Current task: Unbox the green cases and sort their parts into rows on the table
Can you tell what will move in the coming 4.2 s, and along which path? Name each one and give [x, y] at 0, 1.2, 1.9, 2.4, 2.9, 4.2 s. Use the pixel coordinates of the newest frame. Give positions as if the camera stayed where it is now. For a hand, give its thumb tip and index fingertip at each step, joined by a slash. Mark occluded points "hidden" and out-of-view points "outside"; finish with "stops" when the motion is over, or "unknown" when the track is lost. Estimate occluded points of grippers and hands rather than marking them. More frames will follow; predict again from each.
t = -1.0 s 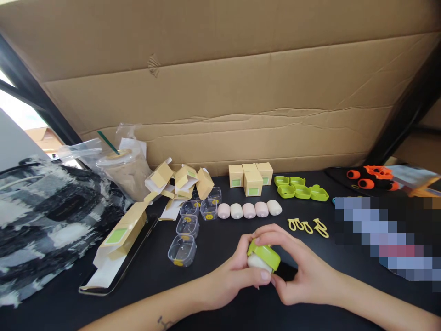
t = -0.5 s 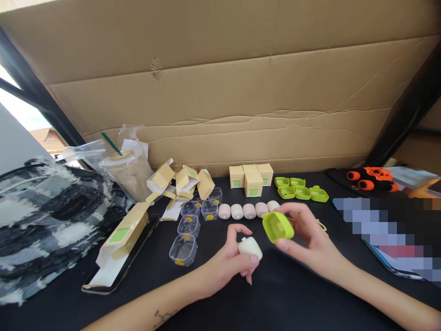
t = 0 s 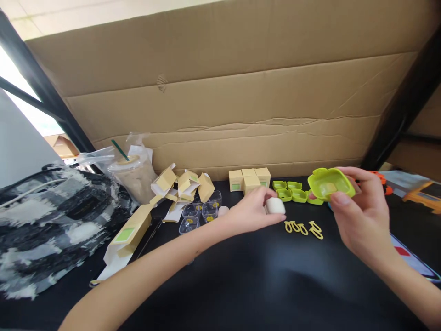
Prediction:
green plastic lid: [331, 184] [284, 209] [256, 239] [259, 242] [271, 254] [258, 249]
yellow loop strap: [330, 188] [285, 209] [262, 234] [268, 237] [264, 249] [328, 222]
left hand: [287, 220]/[276, 200] [267, 203]/[271, 207] [269, 243]/[264, 244] [270, 250]/[268, 246] [265, 260]/[257, 255] [257, 270]/[266, 239]
right hand: [324, 193]/[337, 173] [285, 221]/[288, 198] [267, 235]/[267, 236] [271, 248]/[264, 235] [275, 264]/[264, 244] [332, 221]/[333, 226]

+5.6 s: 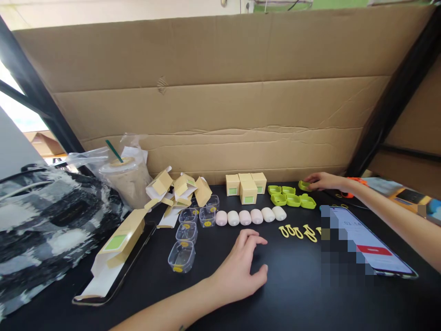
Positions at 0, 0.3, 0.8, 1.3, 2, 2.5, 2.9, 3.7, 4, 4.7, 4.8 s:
small tan box with green label: [248, 190] [248, 190] [248, 191] [255, 196] [258, 246] [254, 244] [251, 244] [257, 247] [253, 244] [240, 222] [241, 225]
clear plastic case base: hidden hidden hidden hidden hidden hidden hidden hidden [266, 248] [272, 257] [270, 262]
yellow loop strap: hidden hidden hidden hidden hidden hidden hidden [268, 255] [290, 248] [281, 238] [276, 245]
left hand: [265, 271]/[268, 247] [265, 272]/[269, 249] [265, 273]/[269, 248] [260, 252]/[262, 228] [252, 259]/[260, 228] [243, 256]/[252, 228] [241, 257]/[256, 238] [254, 264]/[258, 264] [250, 260]/[253, 256] [233, 221]/[218, 206] [233, 220]/[222, 207]
right hand: [300, 184]/[300, 183] [298, 183]/[298, 184] [252, 195]/[247, 187] [261, 205]/[252, 184] [274, 252]/[264, 227] [282, 262]/[276, 245] [290, 293]/[275, 287] [278, 252]/[268, 249] [290, 250]/[286, 247] [281, 239]/[281, 241] [277, 245]/[278, 248]

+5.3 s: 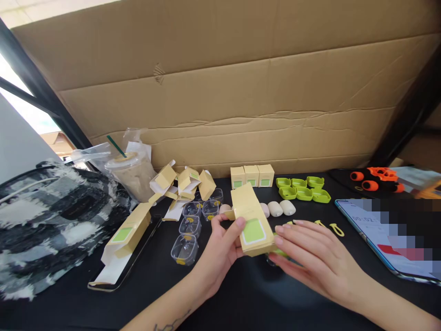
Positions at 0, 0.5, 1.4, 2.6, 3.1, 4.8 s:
left hand: [244, 217]/[234, 215] [249, 219]/[240, 220] [241, 216]/[256, 216] [247, 225]/[255, 217] [248, 229]/[258, 221] unknown
right hand: [283, 251]/[275, 246] [295, 264]/[271, 253] [297, 270]/[280, 270] [285, 257]/[269, 239] [292, 272]/[268, 261] [301, 273]/[280, 267]

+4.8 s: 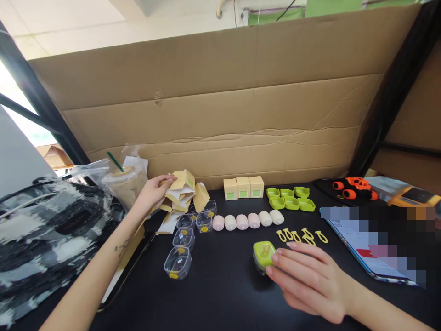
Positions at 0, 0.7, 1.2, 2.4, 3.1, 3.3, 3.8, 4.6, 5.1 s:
small tan box with green label: hidden [189, 180] [179, 177] stops
green plastic lid: [264, 253] [264, 253] [264, 253] [267, 253] [262, 259] [264, 245] [271, 241] [257, 262] [253, 268]
clear plastic case base: [260, 267] [260, 267] [260, 267] [262, 265] [261, 271] [263, 265] [242, 242] [239, 237] [239, 237]
pale pink rounded insert: hidden hidden hidden hidden hidden [260, 256] [266, 251] [250, 271] [251, 283]
yellow loop strap: [265, 249] [265, 249] [265, 249] [268, 248] [264, 251] [275, 235] [280, 230] [261, 252] hidden
right hand: [286, 278]/[268, 274] [285, 282]/[268, 277] [284, 279]/[267, 275] [270, 271]/[260, 246] [261, 251]/[256, 253] [270, 239]/[264, 239] [279, 234]/[274, 238] [266, 287]/[260, 259] [270, 292]/[253, 260]

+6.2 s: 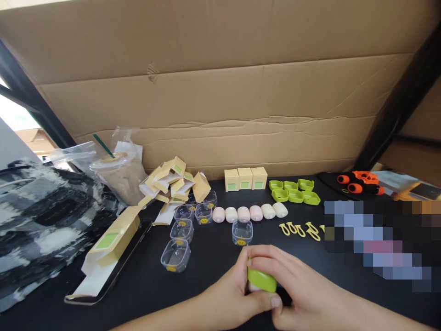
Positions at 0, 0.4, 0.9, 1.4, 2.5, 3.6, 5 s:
green plastic lid: [262, 280] [263, 275] [277, 241] [297, 217] [320, 203] [293, 224] [257, 260]
pale pink rounded insert: [254, 289] [254, 281] [253, 276] [251, 223] [242, 202] stops
yellow loop strap: hidden hidden [282, 242] [299, 217] [324, 206] [297, 225] [267, 258]
left hand: [282, 305]/[271, 264] [283, 314]/[266, 254] [275, 311]/[255, 256] [257, 238]/[259, 210] [256, 215]/[246, 204] [237, 263]/[238, 233] [270, 260]/[264, 257]
right hand: [287, 305]/[243, 273] [287, 300]/[250, 270] [277, 259]/[275, 228] [296, 224]/[300, 204] [322, 212]/[324, 192] [293, 238]/[294, 209] [266, 263]/[269, 262]

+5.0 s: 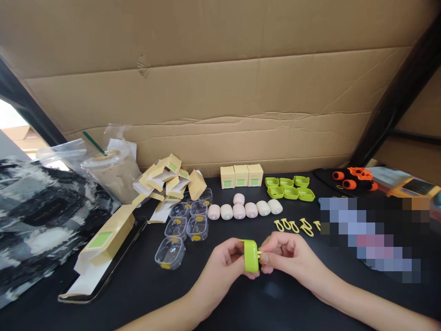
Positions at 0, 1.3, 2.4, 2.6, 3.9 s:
green plastic lid: [251, 257] [305, 205] [306, 194] [296, 190] [275, 187]
yellow loop strap: [260, 255] [278, 238] [274, 231] stops
left hand: [263, 257]/[258, 254] [275, 237]/[278, 237] [277, 238]/[276, 235] [276, 241]/[276, 236] [273, 242]/[276, 233]
right hand: [259, 260]/[263, 258] [301, 215]/[302, 192] [304, 195]/[299, 192] [290, 190]/[289, 190] [260, 177]/[258, 172]

